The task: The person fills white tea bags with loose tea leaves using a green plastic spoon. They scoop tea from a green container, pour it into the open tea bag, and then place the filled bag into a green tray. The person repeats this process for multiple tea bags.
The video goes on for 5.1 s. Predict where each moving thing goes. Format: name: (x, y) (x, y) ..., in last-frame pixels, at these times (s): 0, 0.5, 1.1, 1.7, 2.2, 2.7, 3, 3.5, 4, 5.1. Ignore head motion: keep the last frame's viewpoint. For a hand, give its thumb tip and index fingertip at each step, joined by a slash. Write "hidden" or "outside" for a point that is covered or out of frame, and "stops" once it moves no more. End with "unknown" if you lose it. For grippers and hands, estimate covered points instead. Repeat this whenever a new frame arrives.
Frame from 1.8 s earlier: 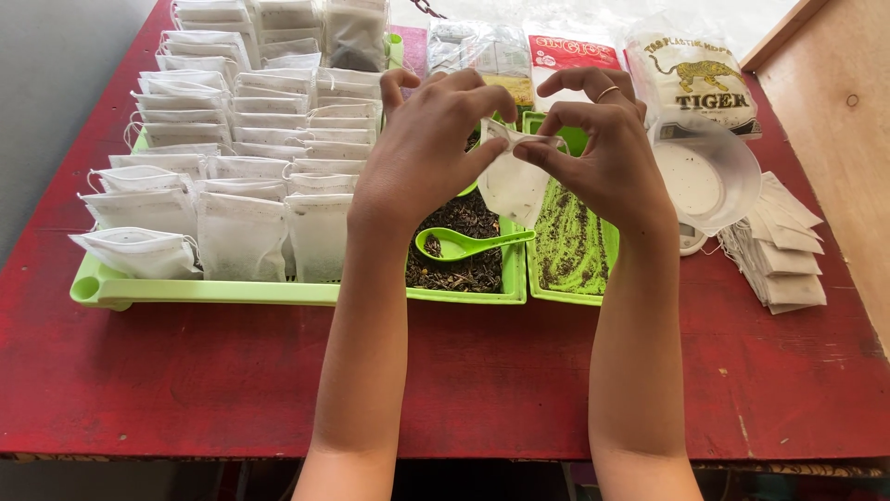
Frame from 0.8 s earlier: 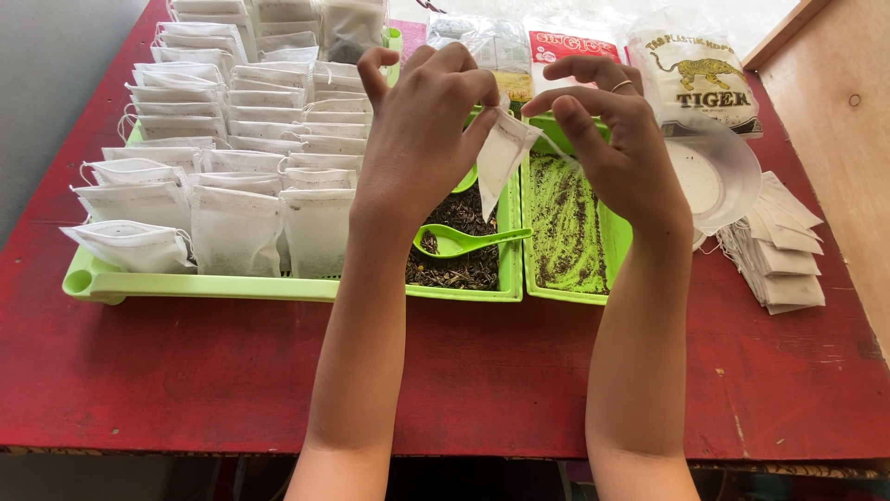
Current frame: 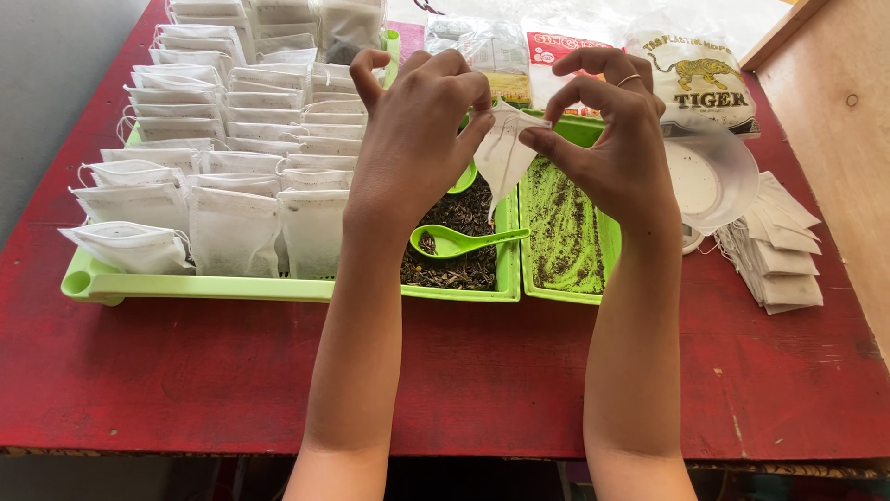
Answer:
white drawstring tea bag: (505, 153) (500, 152) (503, 145) (487, 143) (470, 106) (475, 106) (471, 103) (478, 105) (465, 107) (446, 134)
green plastic spoon: (463, 242) (463, 242) (463, 242) (463, 242) (463, 241) (444, 214) (440, 213) (479, 194) (452, 218) (511, 185)
left hand: (489, 111)/(484, 119) (487, 113)/(484, 123) (515, 127)/(504, 107) (492, 175)/(485, 157) (467, 132)/(454, 135) (469, 132)/(463, 129) (463, 126)/(460, 129) (479, 125)/(465, 126) (473, 126)/(452, 122) (413, 158)/(425, 163)
right hand: (518, 136)/(549, 128) (518, 136)/(541, 137) (523, 133)/(543, 129) (524, 153)/(535, 119) (513, 250)/(547, 247) (464, 183)/(478, 174) (445, 187)/(460, 169) (483, 171)/(500, 162) (458, 197)/(462, 189) (533, 152)/(542, 151)

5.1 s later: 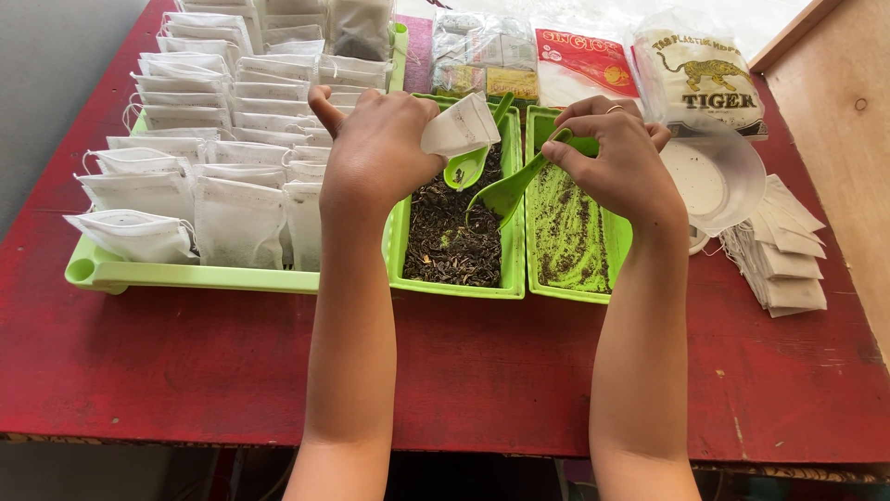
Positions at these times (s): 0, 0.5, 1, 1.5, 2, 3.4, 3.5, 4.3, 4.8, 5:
white drawstring tea bag: (455, 129) (435, 145) (464, 157) (453, 145) (436, 132) (525, 108) (534, 99) (548, 71) (544, 64) (551, 61)
green plastic spoon: (519, 182) (558, 147) (554, 103) (540, 87) (531, 162) (476, 228) stops
left hand: (421, 153)/(433, 157) (382, 166)/(406, 167) (473, 178)/(444, 176) (460, 157)/(427, 168) (441, 146)/(412, 144) (520, 153)/(493, 119) (522, 148)/(486, 134) (529, 164)/(502, 116) (520, 135)/(488, 143) (494, 131)/(491, 135)
right hand: (542, 149)/(551, 149) (610, 106)/(606, 117) (604, 75)/(605, 82) (605, 72)/(600, 83) (571, 118)/(583, 119) (563, 103)/(562, 94) (575, 97)/(575, 94) (538, 117)/(541, 101) (516, 137)/(519, 124) (529, 128)/(528, 114)

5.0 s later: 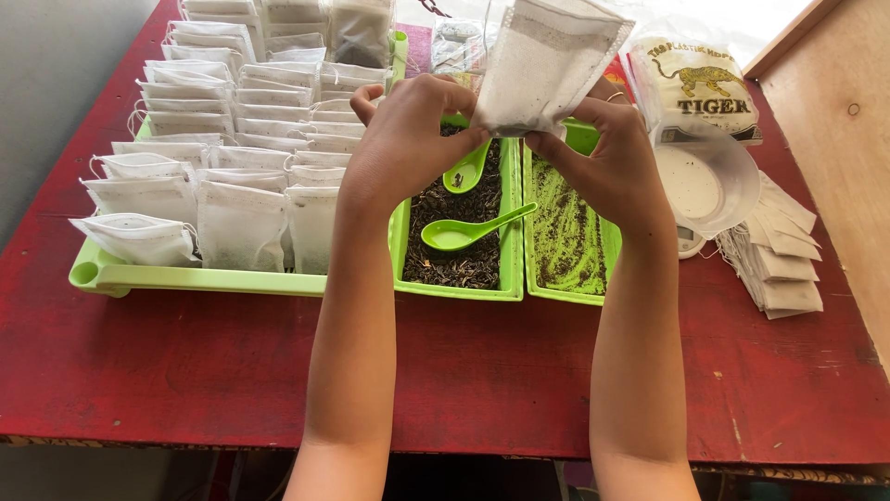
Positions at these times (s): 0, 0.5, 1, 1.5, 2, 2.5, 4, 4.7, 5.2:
white drawstring tea bag: (545, 67) (545, 82) (541, 67) (560, 96) (537, 96) (541, 89) (539, 105) (536, 106) (535, 123)
left hand: (490, 135)/(487, 139) (504, 151)/(495, 133) (521, 129)/(492, 149) (531, 147)/(490, 142) (534, 157)/(498, 150) (538, 146)/(495, 137) (532, 134)/(488, 154) (530, 106)/(518, 138) (523, 150)/(490, 146)
right hand: (524, 132)/(523, 119) (518, 136)/(535, 126) (520, 136)/(524, 131) (516, 147)/(518, 124) (545, 111)/(544, 100) (546, 123)/(560, 122) (539, 119)/(539, 101) (543, 121)/(547, 98) (544, 124)/(551, 105)

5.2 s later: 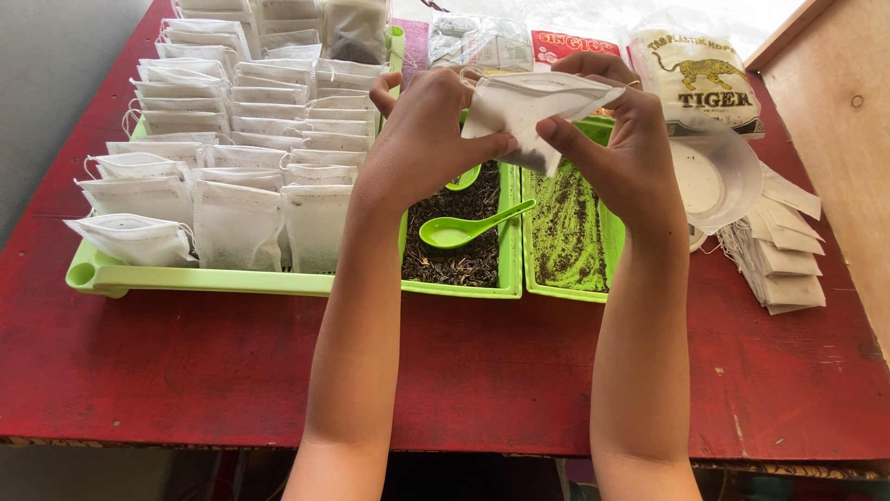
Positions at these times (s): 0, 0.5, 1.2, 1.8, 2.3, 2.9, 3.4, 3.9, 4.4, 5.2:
white drawstring tea bag: (531, 118) (533, 125) (522, 146) (529, 131) (526, 144) (509, 135) (510, 141) (499, 156) (505, 153) (487, 120)
left hand: (520, 146)/(486, 142) (523, 111)/(510, 120) (518, 111)/(513, 108) (527, 123)/(478, 78) (536, 119)/(521, 111) (505, 99)/(501, 98) (512, 123)/(504, 90) (516, 113)/(511, 118) (521, 203)/(507, 169) (471, 157)/(458, 155)
right hand: (540, 120)/(548, 100) (543, 115)/(542, 95) (591, 89)/(539, 89) (554, 97)/(555, 92) (528, 112)/(528, 100) (547, 112)/(548, 81) (536, 114)/(551, 110) (525, 125)/(533, 119) (545, 128)/(551, 113) (512, 209)/(530, 212)

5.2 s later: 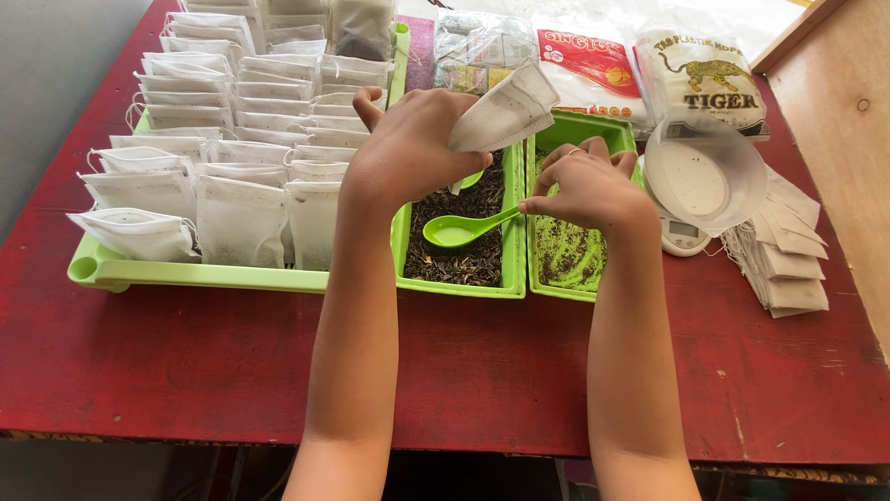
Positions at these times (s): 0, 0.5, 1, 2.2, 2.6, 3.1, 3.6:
white drawstring tea bag: (495, 120) (498, 114) (497, 114) (443, 139) (468, 161) (471, 144) (463, 127)
green plastic spoon: (474, 227) (452, 207) (443, 205) (557, 145) (564, 121) (552, 90) (545, 65)
left hand: (478, 156)/(465, 154) (474, 155)/(470, 152) (488, 156)/(469, 152) (389, 167)/(400, 168) (421, 178)/(428, 186) (465, 173)/(440, 177) (465, 152)/(433, 166)
right hand: (517, 209)/(535, 213) (475, 181)/(469, 177) (472, 189)/(468, 184) (629, 98)/(625, 119) (634, 87)/(625, 99) (616, 74)/(608, 83) (623, 72)/(609, 65)

